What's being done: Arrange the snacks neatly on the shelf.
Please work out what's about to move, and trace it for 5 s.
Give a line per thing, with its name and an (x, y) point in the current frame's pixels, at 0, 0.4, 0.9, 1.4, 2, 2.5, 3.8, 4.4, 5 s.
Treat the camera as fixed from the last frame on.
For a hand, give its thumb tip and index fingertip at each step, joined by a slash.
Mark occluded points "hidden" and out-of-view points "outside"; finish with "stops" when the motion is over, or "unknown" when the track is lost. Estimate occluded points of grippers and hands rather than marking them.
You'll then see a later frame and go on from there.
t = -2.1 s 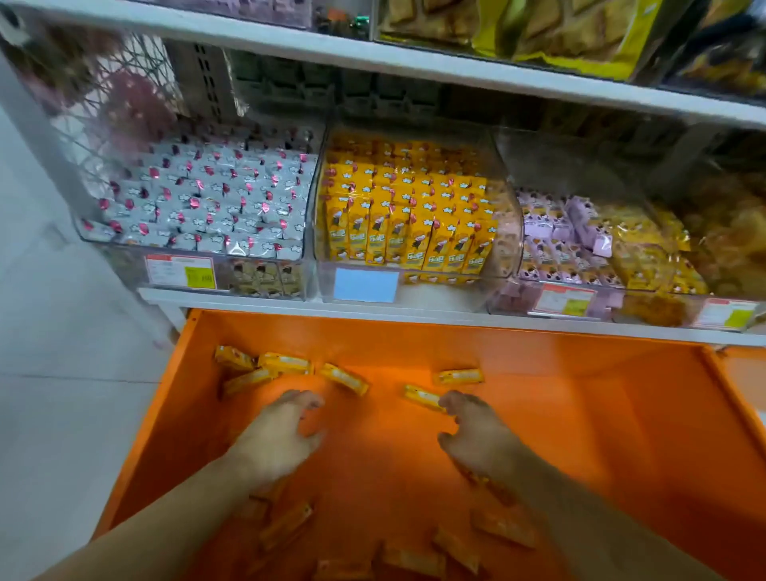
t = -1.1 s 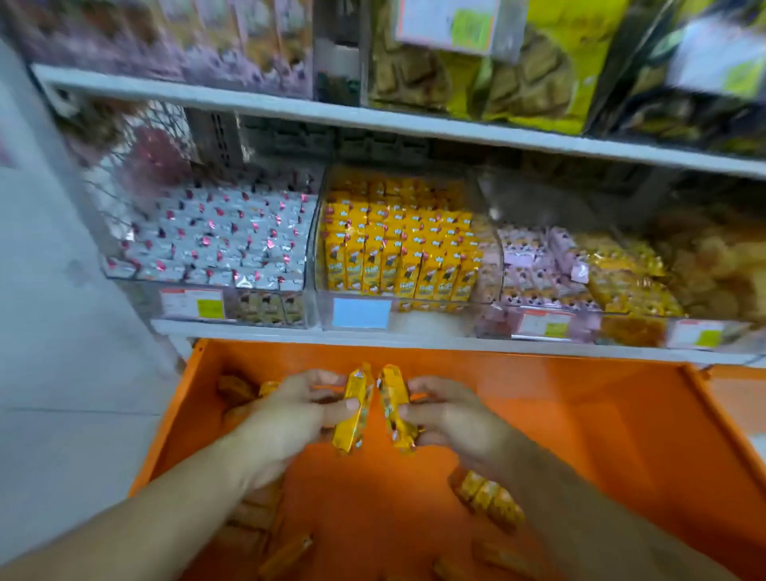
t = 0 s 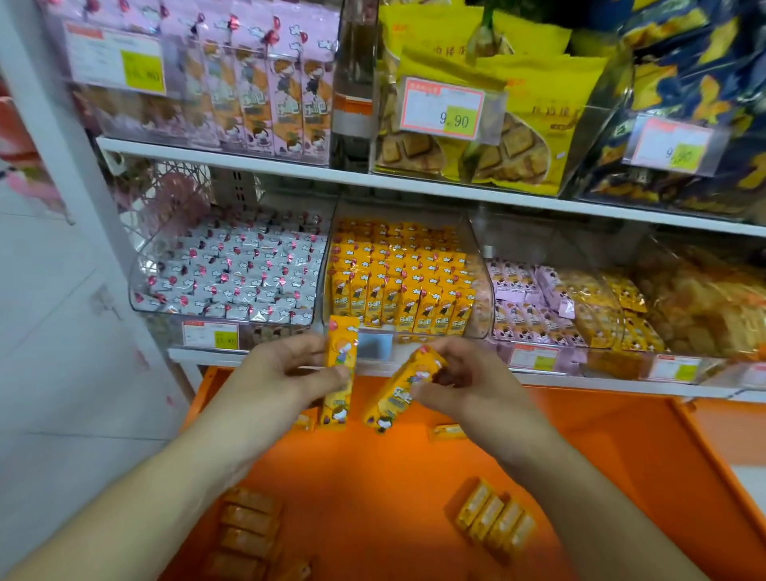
yellow snack packet: (340, 371) (369, 412) (374, 279) (381, 294) (380, 304) (373, 309) stops
yellow snack packet: (403, 389) (397, 404) (401, 285) (396, 297) (395, 307) stops
left hand: (352, 376)/(351, 352) (388, 408)/(389, 363) (390, 279)/(376, 258) (389, 292)/(382, 271) (374, 296)/(378, 271) (364, 292)/(369, 251) (357, 275)/(339, 227) (367, 297)/(367, 260) (376, 309)/(374, 273)
right hand: (411, 386)/(410, 363) (390, 391)/(399, 365) (404, 273)/(412, 254) (394, 291)/(394, 272) (392, 300)/(393, 279) (384, 308)/(389, 258) (395, 325)/(396, 245) (390, 312)/(396, 271) (389, 305)/(398, 287)

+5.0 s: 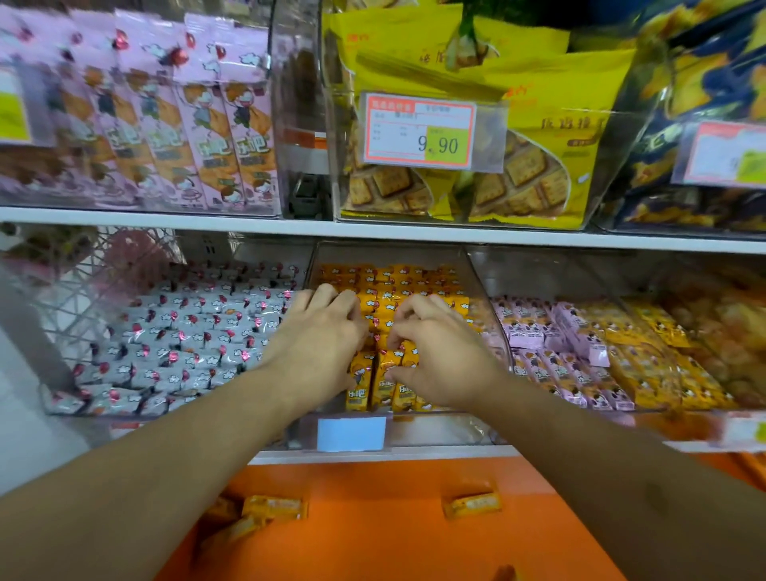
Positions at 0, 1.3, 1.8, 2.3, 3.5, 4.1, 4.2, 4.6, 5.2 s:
yellow snack packet: hidden hidden outside outside outside (327, 524) (328, 510) (373, 546) (306, 338)
yellow snack packet: hidden outside outside outside (421, 558) (418, 533) (426, 552) (414, 543) (363, 331)
left hand: (364, 380)/(359, 335) (379, 372)/(365, 317) unknown
right hand: (381, 373)/(389, 349) (387, 385)/(395, 329) outside/(457, 550) outside (440, 476)/(386, 536) outside/(410, 544) (447, 570)/(422, 514) (400, 513)/(392, 475) (355, 336)/(357, 307)

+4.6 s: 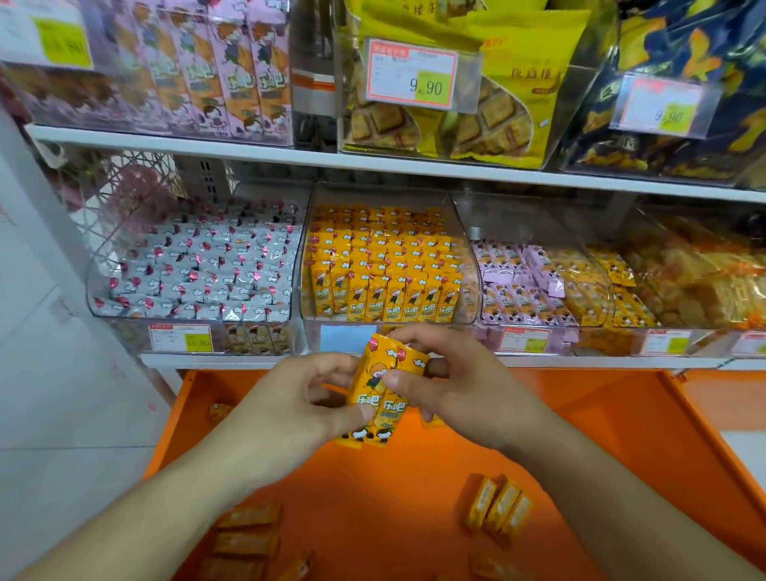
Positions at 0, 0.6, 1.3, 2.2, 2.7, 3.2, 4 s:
yellow snack packet: (369, 386) (317, 246) (318, 284) stops
yellow snack packet: (397, 395) (360, 251) (343, 285) (339, 291) stops
left hand: (376, 410)/(381, 378) (334, 254)/(327, 222) (322, 285)/(322, 252) (319, 293)/(305, 224) (314, 292)/(300, 222) stops
right hand: (388, 373)/(383, 348) (354, 253)/(356, 228) (335, 280)/(338, 257) (320, 312)/(330, 234) (314, 308)/(331, 235) (319, 309)/(334, 239) (351, 314)/(358, 237)

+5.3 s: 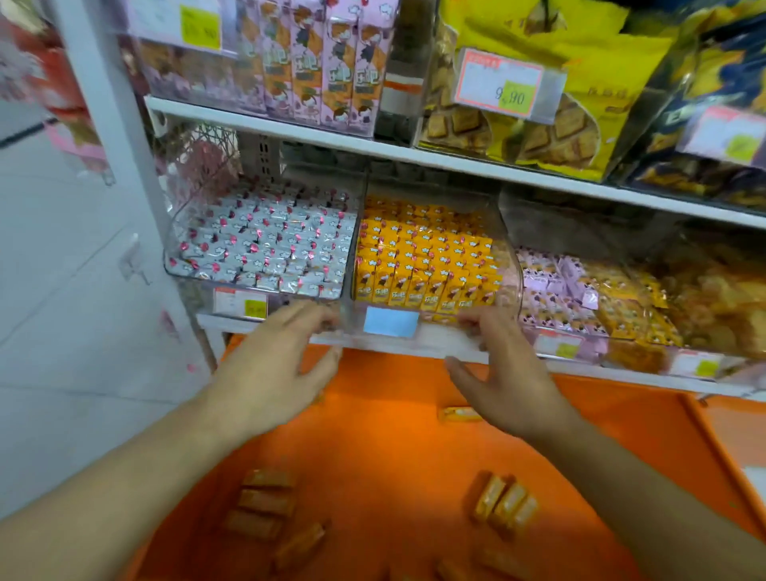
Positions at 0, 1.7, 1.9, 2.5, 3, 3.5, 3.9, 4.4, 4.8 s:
yellow snack packet: (269, 478) hidden (382, 396) (407, 350) (384, 341) (422, 361) (455, 312) (472, 290) (468, 298)
yellow snack packet: (490, 497) (453, 388) (453, 407) (428, 368) (442, 370) (449, 367) (482, 318) (496, 294) (490, 302)
right hand: (449, 361)/(458, 322) (457, 355)/(428, 391) (468, 347)/(430, 400) (432, 320)/(408, 341) (438, 395)/(427, 367) (442, 343)/(445, 324) (477, 293)/(473, 272) (495, 290)/(501, 270) (491, 299)/(496, 290)

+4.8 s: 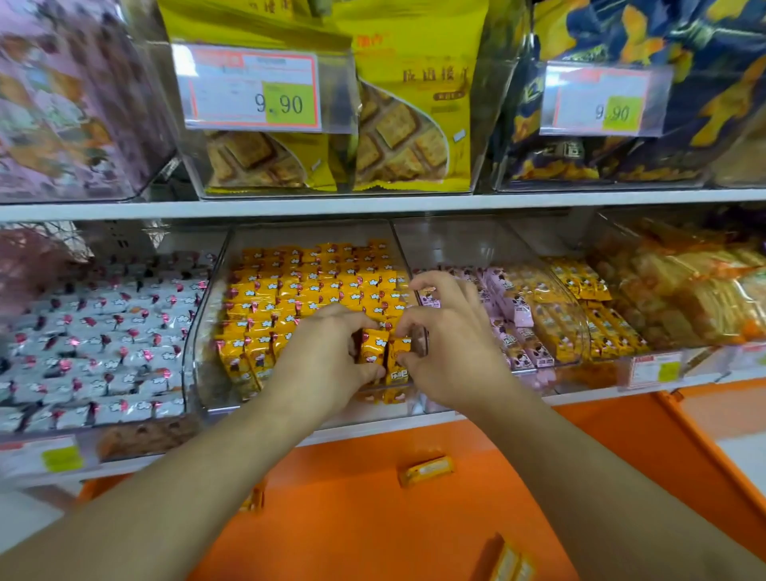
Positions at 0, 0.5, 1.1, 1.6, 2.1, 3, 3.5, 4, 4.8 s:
yellow snack packet: (253, 498) (253, 498) (253, 498) (253, 498) (253, 498) (253, 498) (253, 498) (218, 507) (263, 552)
yellow snack packet: (427, 471) (427, 471) (427, 471) (427, 471) (427, 471) (427, 471) (427, 471) (414, 474) (331, 530)
left hand: (387, 369)/(380, 323) (389, 378)/(374, 333) (406, 381)/(392, 299) (408, 374)/(390, 299) (387, 389)/(387, 298) (372, 365)/(366, 297) unknown
right hand: (396, 356)/(398, 343) (397, 357)/(399, 343) (441, 301)/(413, 298) (441, 302)/(415, 302) (439, 302)/(413, 302) (435, 320)/(415, 301) (386, 549)/(376, 511) (425, 536)/(414, 478) (335, 548)/(334, 513)

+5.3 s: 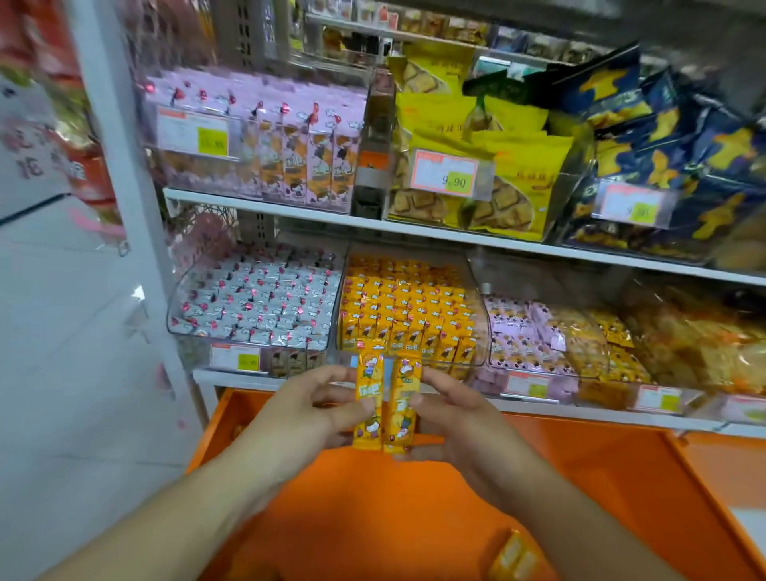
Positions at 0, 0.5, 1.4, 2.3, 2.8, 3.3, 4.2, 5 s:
yellow snack packet: (370, 399) (377, 382) (418, 332) (411, 355) (409, 369) (409, 369) (409, 369) hidden
yellow snack packet: (403, 404) (401, 394) (438, 332) (430, 357) (426, 371) (426, 371) (426, 371) hidden
yellow snack packet: (282, 466) (282, 466) (282, 466) (282, 466) (282, 466) (296, 473) (322, 486) (384, 400)
yellow snack packet: (506, 557) (506, 557) (506, 557) (506, 557) (506, 557) (509, 551) (433, 551) (409, 402)
left hand: (373, 403)/(370, 382) (383, 389)/(381, 351) (425, 331)/(424, 308) (419, 343)/(418, 323) (375, 398)/(379, 386) (305, 511)/(292, 486) (323, 508)/(321, 490) (379, 402)/(396, 385)
right hand: (409, 397)/(394, 374) (408, 381)/(408, 366) (436, 325)/(444, 308) (434, 342)/(437, 323) (454, 385)/(457, 382) (499, 564)/(498, 529) (429, 541)/(438, 536) (412, 422)/(391, 390)

